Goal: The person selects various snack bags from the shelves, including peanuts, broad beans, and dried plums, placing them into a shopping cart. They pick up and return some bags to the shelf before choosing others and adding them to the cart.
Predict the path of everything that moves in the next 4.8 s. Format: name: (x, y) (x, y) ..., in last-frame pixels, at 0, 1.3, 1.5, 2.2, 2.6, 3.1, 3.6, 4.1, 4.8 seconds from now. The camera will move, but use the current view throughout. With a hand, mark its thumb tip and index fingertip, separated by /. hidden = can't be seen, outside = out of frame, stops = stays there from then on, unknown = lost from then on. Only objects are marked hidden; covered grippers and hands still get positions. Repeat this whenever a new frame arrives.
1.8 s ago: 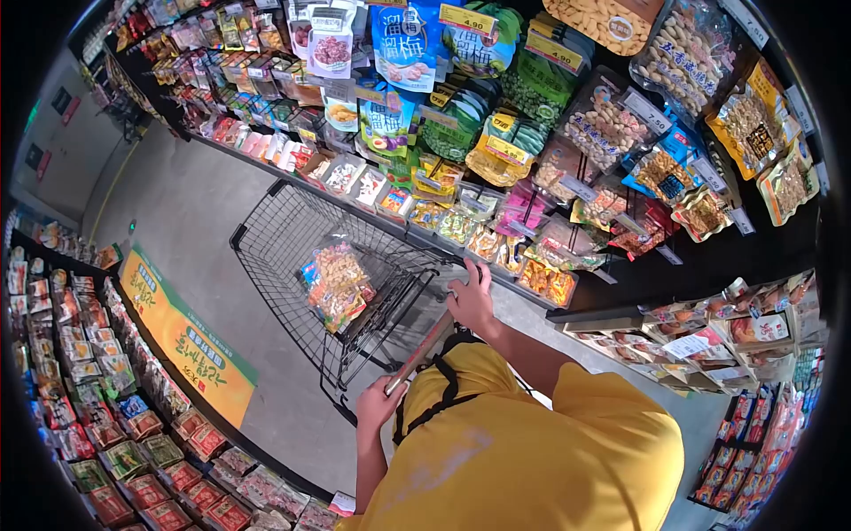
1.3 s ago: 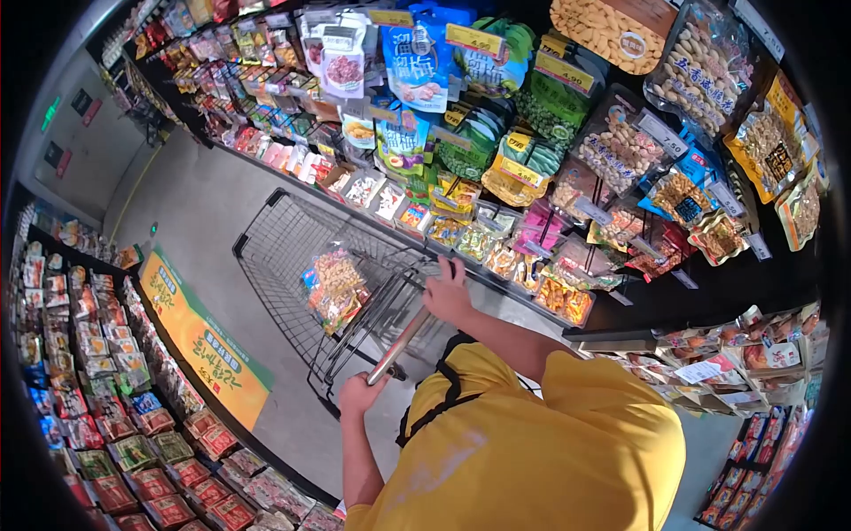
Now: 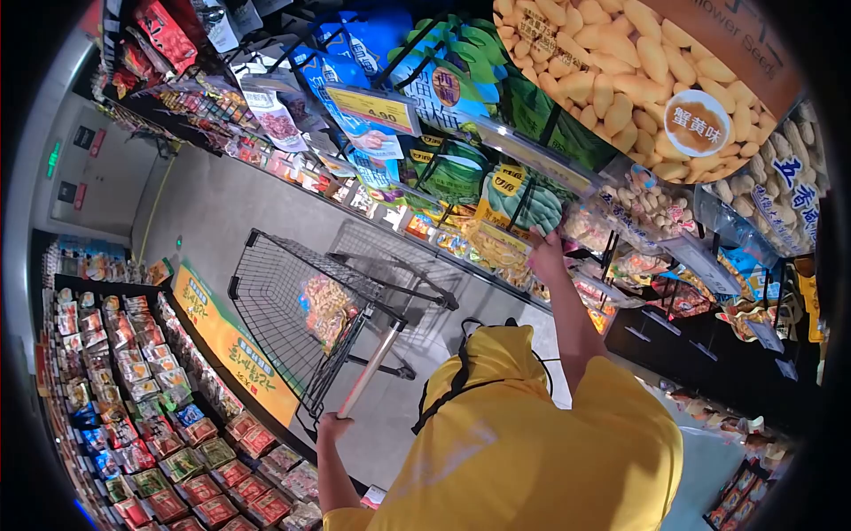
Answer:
black wire shopping cart: (316, 319) (289, 345) (280, 352) (281, 357) (276, 350) (267, 322) (264, 302) stops
yellow and teal broad bean bag: (512, 226) (447, 333) (381, 323) (254, 292) stops
green pea bag: (445, 175) (445, 175) (445, 175) (445, 175) (445, 175) (445, 175) (461, 179) (446, 202) (424, 265)
left hand: (352, 422)/(343, 421) (344, 421)/(341, 416) (344, 425)/(340, 418) (339, 428)/(335, 420) (327, 422)/(327, 421) (305, 403)/(300, 401) (295, 391)/(290, 390) (290, 384)/(286, 384) (289, 384)/(286, 385)
right hand: (533, 228)/(531, 221) (422, 346)/(414, 339) (336, 353)/(330, 349) (361, 401)/(354, 379) (351, 398)/(338, 368) (429, 281)/(436, 270) (468, 189)/(479, 184) (453, 208)/(453, 205) (408, 267)/(413, 261)

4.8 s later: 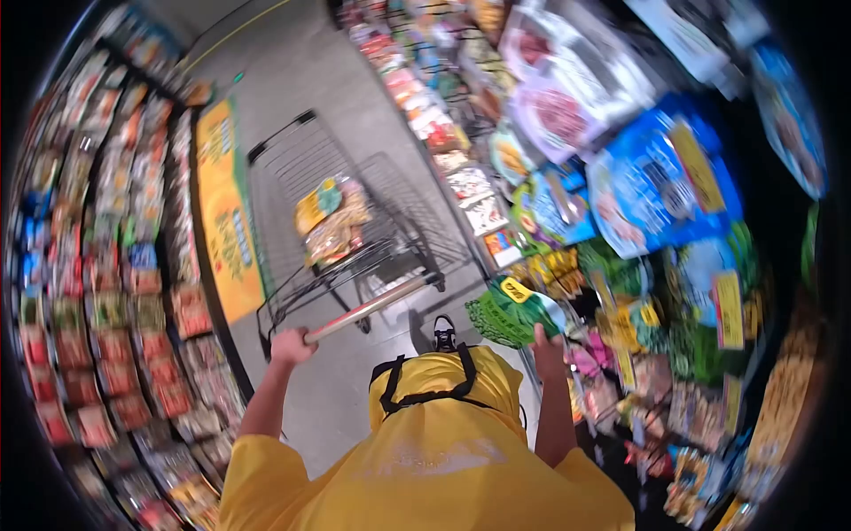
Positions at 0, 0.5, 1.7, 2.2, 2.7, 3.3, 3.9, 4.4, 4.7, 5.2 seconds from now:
black wire shopping cart: (332, 228) (288, 241) (295, 249) (328, 230) (341, 227) (337, 226) (341, 233) (322, 227) (292, 220) (296, 216)
green pea bag: (516, 313) (386, 205) (319, 199) stops
round blue-green plum bag: (705, 285) (705, 285) (705, 285) (705, 285) (703, 269) (693, 276) (648, 308) (441, 297) (357, 230) (316, 173)
right hand: (534, 329)/(535, 322) (377, 210)/(366, 206) (358, 338)/(366, 306) (666, 343)/(682, 334) (684, 309)/(700, 313) (682, 309)/(692, 298) (664, 352)/(666, 331) (457, 313)/(451, 306) (343, 239)/(343, 237) (361, 310)/(362, 287)

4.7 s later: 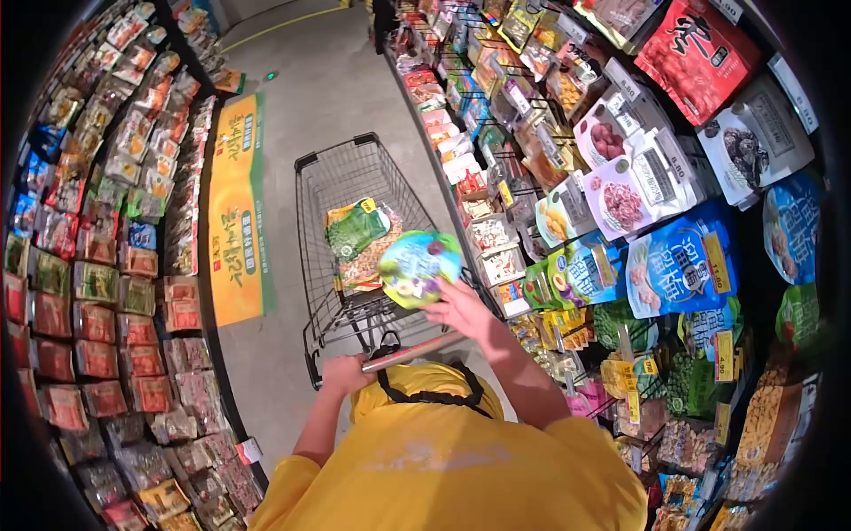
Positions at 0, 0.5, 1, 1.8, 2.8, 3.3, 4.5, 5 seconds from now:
black wire shopping cart: (368, 248) (374, 245) (373, 225) (384, 205) (362, 208) (339, 197) (370, 208) (371, 206)
round blue-green plum bag: (420, 268) (377, 202) (377, 202) (377, 202) (377, 202) (377, 202) hidden hidden
blue plum pouch: (675, 268) (675, 268) (675, 268) (670, 273) (539, 292) (390, 279) (359, 198) (359, 198)
left hand: (368, 377)/(361, 364) (356, 367)/(351, 360) (341, 335)/(336, 328) (343, 307)/(337, 296) (340, 306)/(337, 296) (329, 284)/(336, 278) (348, 284)/(345, 281) (346, 284)/(345, 280)
right hand: (440, 280)/(430, 277) (427, 346)/(432, 325) (406, 325)/(413, 294) (662, 303)/(676, 316) (548, 318)/(545, 314) (388, 282)/(381, 276) (466, 391)/(465, 392) (629, 225)/(641, 228)

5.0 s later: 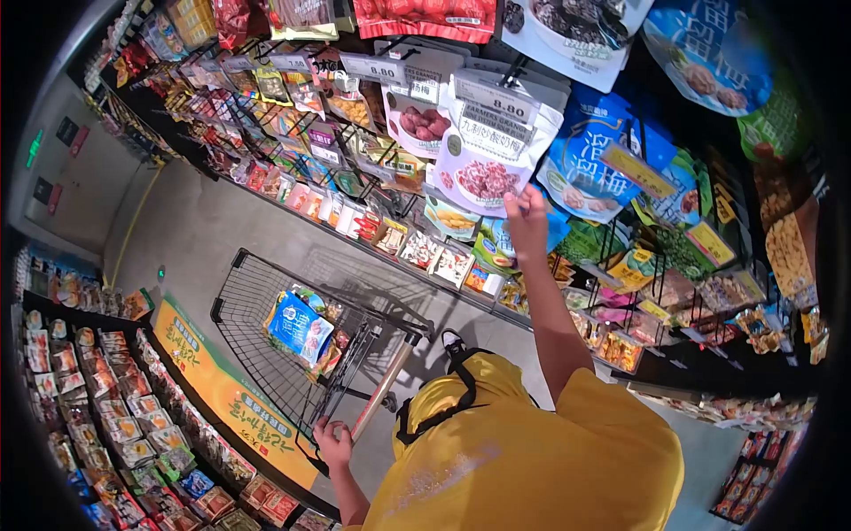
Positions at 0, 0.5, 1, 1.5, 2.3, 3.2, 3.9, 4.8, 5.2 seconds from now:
black wire shopping cart: (308, 339) (302, 341) (302, 341) (302, 341) (297, 338) (273, 327) (267, 323) stops
white and lilac plum pouch: (488, 157) (471, 178) (419, 303) (377, 341) (286, 291) stops
left hand: (344, 429)/(341, 425) (352, 346)/(351, 340) (412, 322)/(414, 318) (370, 365)/(364, 361) (293, 425)/(291, 425) (260, 399)/(256, 398) stops
right hand: (510, 193)/(525, 179) (493, 217)/(488, 199) (454, 301)/(443, 297) (390, 334)/(384, 333) (361, 339)/(352, 309) (320, 311)/(315, 285) stops

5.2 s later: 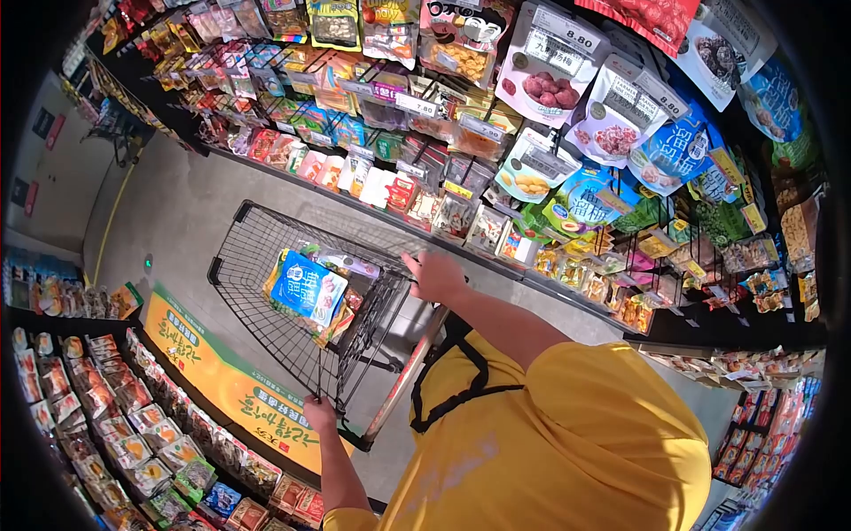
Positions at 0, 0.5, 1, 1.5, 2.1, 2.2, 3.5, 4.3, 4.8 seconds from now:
white and mint dried fruit pouch: (536, 167) (536, 167) (536, 167) (533, 169) (525, 205) (518, 219) (367, 322) (269, 262) (269, 262)
left hand: (324, 397)/(316, 397) (323, 397)/(316, 397) (321, 396)/(314, 396) (323, 397)/(316, 397) (323, 396)/(316, 396) (323, 395)/(317, 395) (356, 368)/(351, 359) (326, 397)/(318, 397) (323, 395)/(312, 393)
right hand: (418, 286)/(408, 255) (415, 286)/(407, 254) (557, 204)/(574, 192) (566, 177)/(579, 165) (558, 202)/(559, 198) (553, 213)/(554, 208) (413, 325)/(403, 313) (424, 320)/(432, 316) (421, 320)/(429, 316)

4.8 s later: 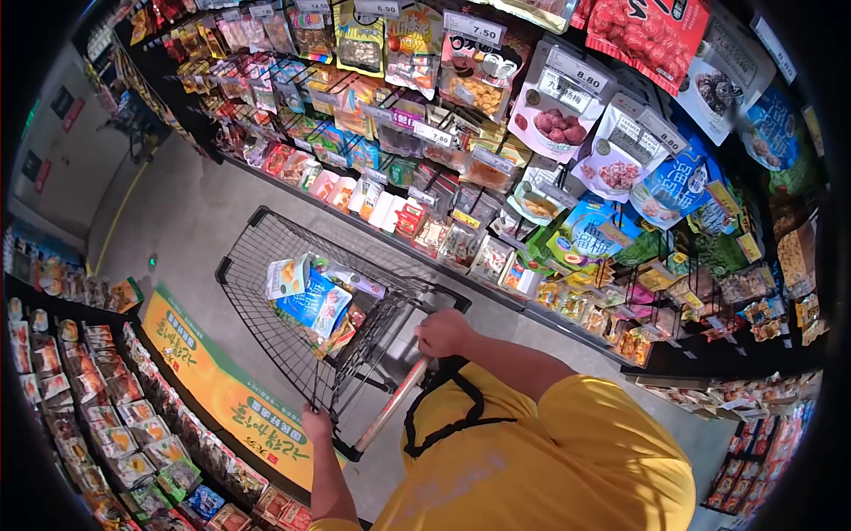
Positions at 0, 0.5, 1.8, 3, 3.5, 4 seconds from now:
black wire shopping cart: (319, 312) (304, 300) (273, 268) (277, 271) (272, 265) (261, 272)
orange sweet potato snack bag: (488, 170) (488, 170) (493, 179) (441, 214) (386, 160) (312, 264)
left hand: (321, 407)/(310, 405) (310, 395)/(300, 392) (276, 363)/(269, 359) stops
right hand: (424, 340)/(432, 337) (407, 316)/(412, 312) (504, 183)/(527, 176) (458, 220)/(468, 216) (406, 161)/(409, 154) (316, 233)/(316, 232)

